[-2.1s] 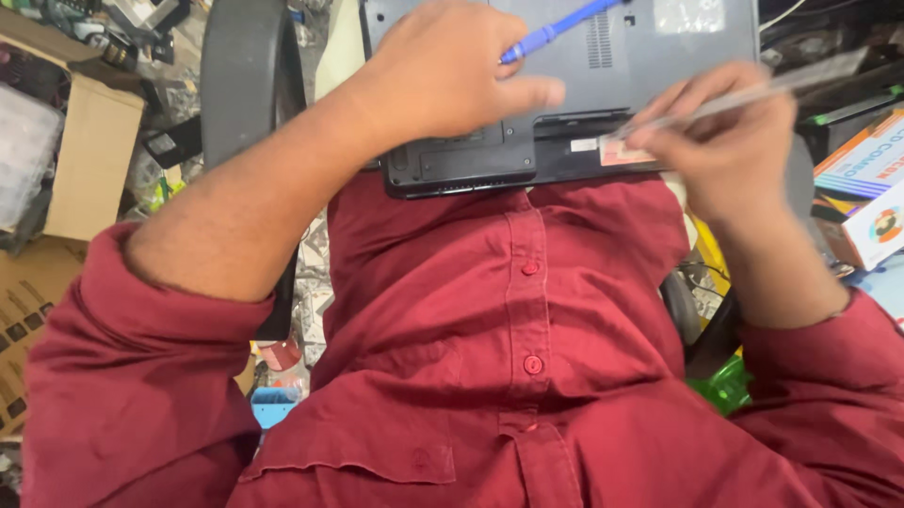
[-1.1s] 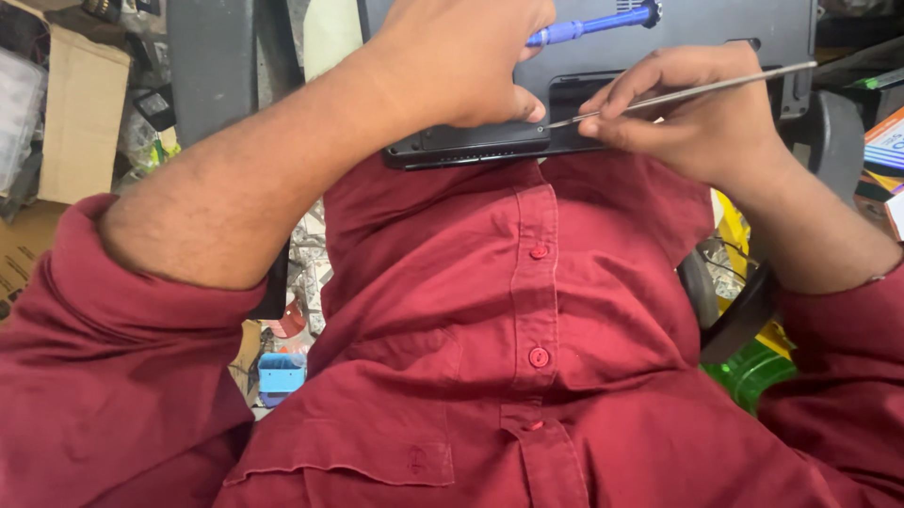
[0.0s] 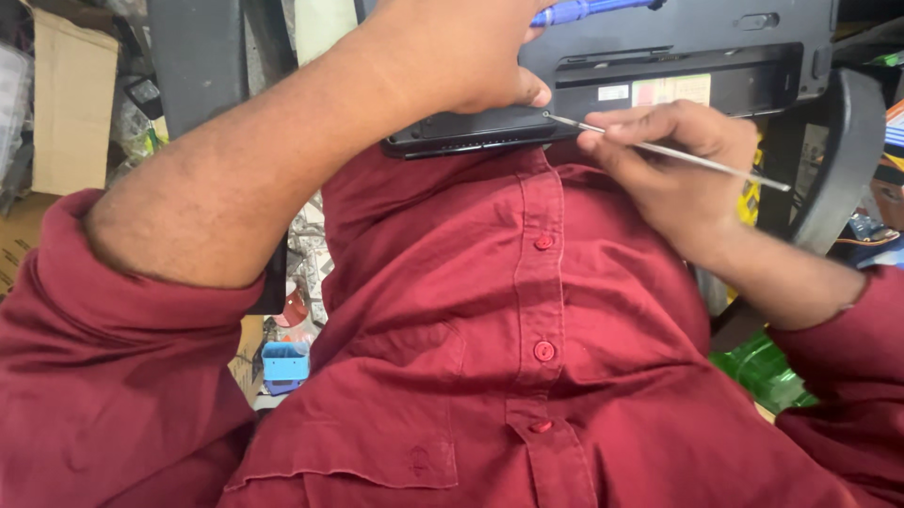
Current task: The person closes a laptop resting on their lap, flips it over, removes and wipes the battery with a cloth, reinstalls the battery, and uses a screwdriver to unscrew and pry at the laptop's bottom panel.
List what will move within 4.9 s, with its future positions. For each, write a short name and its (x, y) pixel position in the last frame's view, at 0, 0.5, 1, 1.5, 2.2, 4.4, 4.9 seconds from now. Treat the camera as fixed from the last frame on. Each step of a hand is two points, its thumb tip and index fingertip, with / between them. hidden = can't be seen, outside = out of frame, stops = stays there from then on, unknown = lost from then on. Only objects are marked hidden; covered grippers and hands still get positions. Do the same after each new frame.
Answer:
dark grey laptop: (596, 38) (595, 49) (594, 37) (593, 39) (593, 45) outside outside
blue precision screwdriver: (586, 7) (559, 22) (590, 11) (587, 10) (582, 20) hidden hidden
metal tweezers: (667, 151) (595, 192) (643, 164) (641, 163) (640, 145) (836, 5) outside
left hand: (539, 105)/(535, 24) (535, 107)/(518, 34) (545, 104)/(523, 34) (542, 103)/(518, 34) (537, 110)/(517, 44) unknown
right hand: (594, 137)/(616, 139) (556, 166)/(587, 175) (588, 151)/(613, 148) (588, 149)/(611, 148) (592, 129)/(617, 125) outside outside

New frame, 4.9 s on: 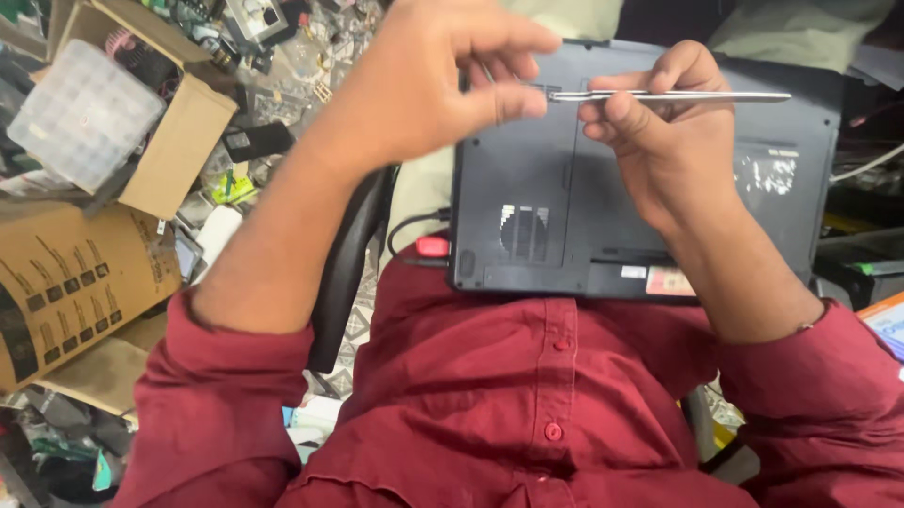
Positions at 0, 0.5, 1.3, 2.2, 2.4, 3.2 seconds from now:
dark grey laptop: (629, 176) (629, 176) (663, 171) (661, 175) (661, 175) (651, 175)
metal tweezers: (671, 96) (665, 72) (710, 27) (823, 79) (826, 83) (845, 94)
left hand: (536, 94)/(543, 43) (523, 82)/(527, 63) (460, 138)/(455, 119) (495, 194)/(493, 178) (492, 199)/(496, 183) (554, 190)/(534, 104)
right hand: (614, 86)/(656, 78) (605, 83)/(648, 76) outside/(663, 27) (779, 79)/(761, 98) (782, 79)/(762, 96) (797, 69)/(777, 80)

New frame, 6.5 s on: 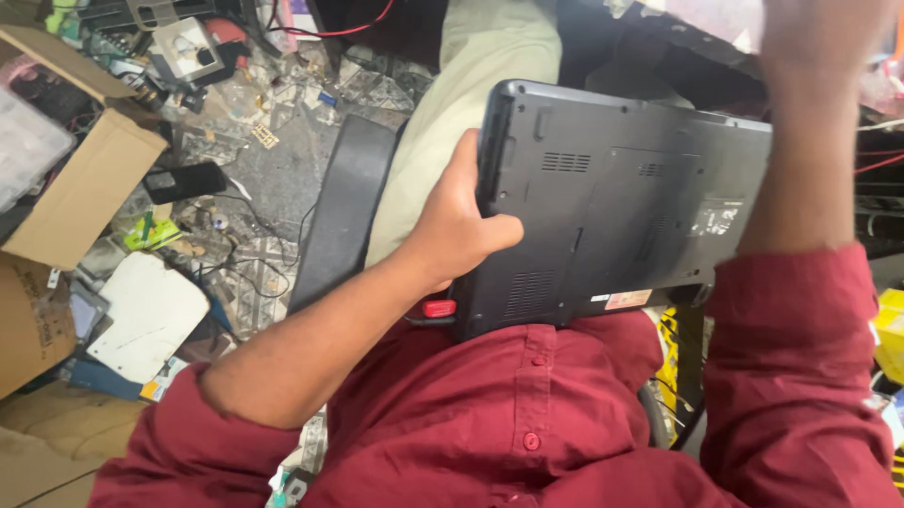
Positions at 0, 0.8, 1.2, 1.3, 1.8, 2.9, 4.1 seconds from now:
dark grey laptop: (638, 209) (635, 195) (644, 191) (643, 191) (637, 192) (621, 195) (599, 185)
blue precision screwdriver: hidden (638, 289) (619, 286) (611, 279) (589, 282) (550, 253) (517, 114)
left hand: (515, 223)/(515, 142) (526, 234)/(519, 142) (535, 235)/(521, 136) (536, 235)/(521, 136) (531, 235)/(517, 133) (513, 234)/(499, 141) (482, 166)/(469, 131)
right hand: outside (607, 297)/(665, 275) (585, 271)/(700, 338) (579, 265)/(678, 323) (564, 269)/(637, 325) (518, 234)/(579, 274) (494, 136)/(511, 104)

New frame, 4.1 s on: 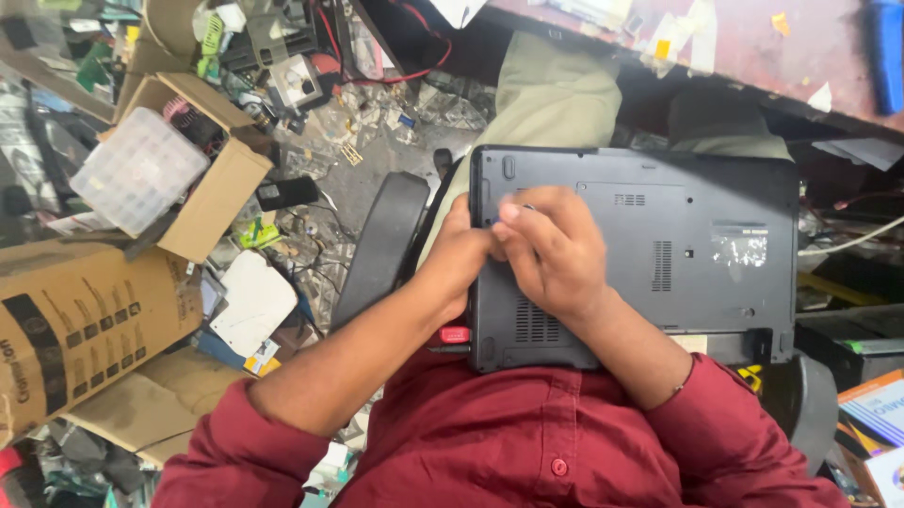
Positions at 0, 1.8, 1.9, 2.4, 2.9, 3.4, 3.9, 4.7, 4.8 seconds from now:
blue precision screwdriver: (520, 212) (493, 197) (493, 196) (494, 196) (483, 204) (489, 198) (496, 192) hidden hidden
smartphone with lit screen: hidden outside (356, 12) (394, 43) (427, 69) (696, 48) (744, 42) (773, 34) (740, 20)
left hand: (505, 237)/(500, 197) outside outside (364, 77)/(320, 24) (403, 113)/(338, 21) (731, 13)/outside (798, 11)/outside (735, 74)/outside (714, 50)/outside
right hand: (502, 226)/(507, 210) (494, 203)/(496, 182) (491, 203)/(505, 185) (502, 196)/(503, 175) (495, 206)/(488, 188) (496, 223)/(478, 199) (497, 218)/(472, 194) (493, 213)/(484, 194) (504, 208)/(505, 185)

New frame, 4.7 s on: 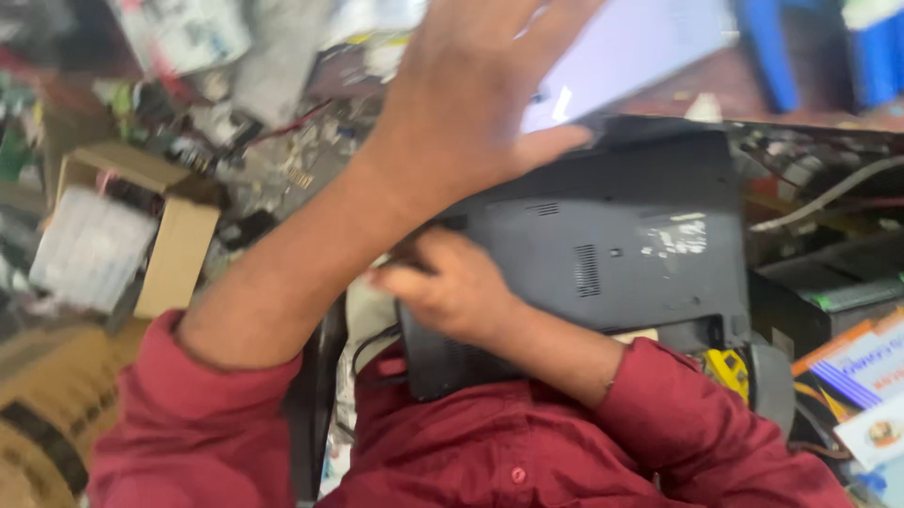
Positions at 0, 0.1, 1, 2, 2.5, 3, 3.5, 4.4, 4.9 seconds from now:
dark grey laptop: (572, 261) (572, 261) (561, 246) (553, 332) (562, 318) (567, 315) (559, 314) (541, 315) (538, 307)
blue precision screwdriver: hidden hidden (483, 222) (661, 241) (664, 232) (659, 236) (639, 277) (515, 400) (528, 387)
smartphone with lit screen: (629, 56) (475, 159) stops
left hand: (580, 131)/outside (539, 130)/(517, 31) (439, 263)/(395, 229) (381, 381)/(377, 334) (376, 370)/(368, 341) (383, 363)/(375, 340) (383, 354)/(376, 328) (396, 354)/(394, 323) (397, 350)/(392, 321)
right hand: (398, 282)/(375, 278) (409, 273)/(397, 260) (466, 233)/(553, 186) (654, 266)/(699, 228) (658, 252)/(691, 212) (656, 256)/(671, 220) (635, 295)/(680, 255) (475, 385)/(641, 454) (495, 399)/(649, 438)

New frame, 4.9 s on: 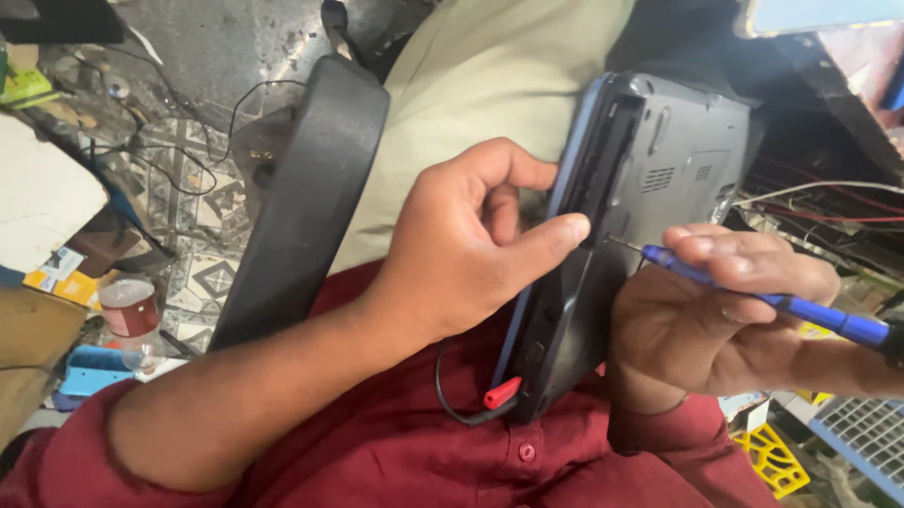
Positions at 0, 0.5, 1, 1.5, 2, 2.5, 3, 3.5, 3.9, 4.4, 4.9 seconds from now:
dark grey laptop: (629, 226) (619, 227) (615, 229) (624, 227) (600, 243) (624, 237) (643, 244) (639, 243) (634, 233) (644, 236) (645, 238)
blue precision screwdriver: (763, 294) (785, 256) (810, 228) (739, 302) (630, 259) (650, 283) (670, 270) (688, 283) (695, 278) (723, 285) (715, 284)
left hand: (573, 230)/(553, 192) (609, 215)/(582, 174) (619, 209)/(585, 167) (566, 227)/(537, 195) (488, 217)/(478, 190) (499, 225)/(482, 197) (541, 243)/(508, 200) (528, 218)/(513, 201) (540, 222)/(521, 198) stops
right hand: (753, 299)/outside (844, 310)/(854, 279) (872, 257)/(864, 244) (679, 277)/(900, 360) (530, 234)/(675, 259) (576, 257)/(723, 312) (581, 261)/(765, 299) (604, 253)/(818, 337) (620, 244)/(824, 325) (684, 262)/(859, 323) (671, 258)/(855, 325)

